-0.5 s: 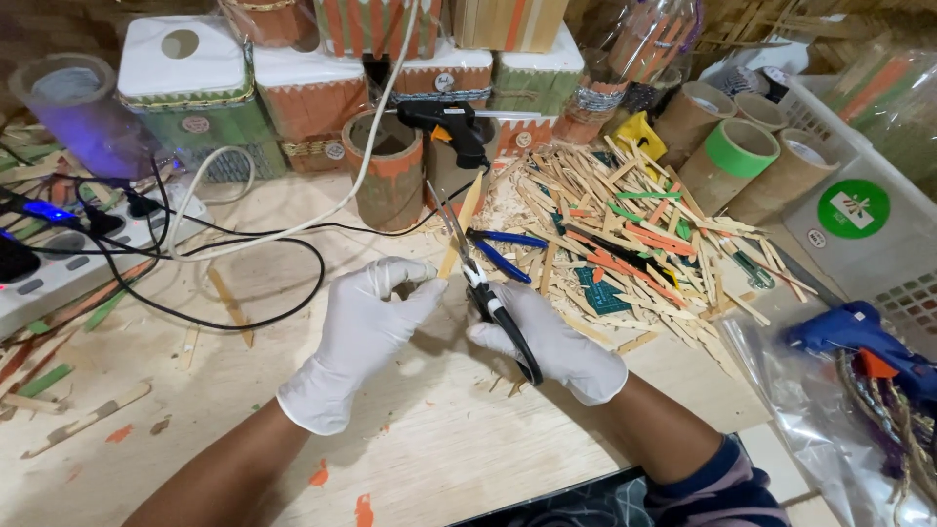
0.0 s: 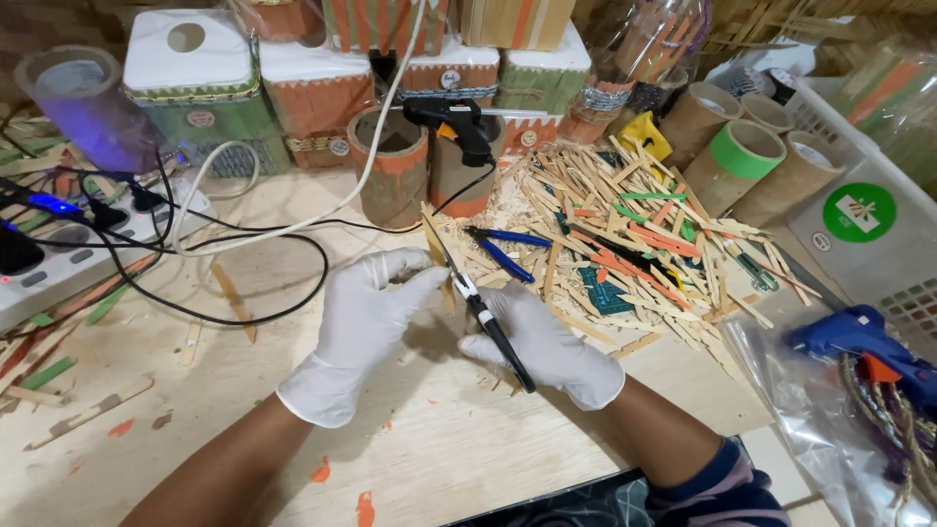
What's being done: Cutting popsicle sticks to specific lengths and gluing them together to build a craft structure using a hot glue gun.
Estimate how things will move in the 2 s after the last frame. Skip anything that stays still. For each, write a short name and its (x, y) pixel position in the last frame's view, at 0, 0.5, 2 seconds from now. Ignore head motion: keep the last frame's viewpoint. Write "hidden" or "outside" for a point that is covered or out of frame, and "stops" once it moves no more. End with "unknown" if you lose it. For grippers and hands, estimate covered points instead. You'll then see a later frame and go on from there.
pointed wooden popsicle stick: (438, 252) (438, 253) (455, 234)

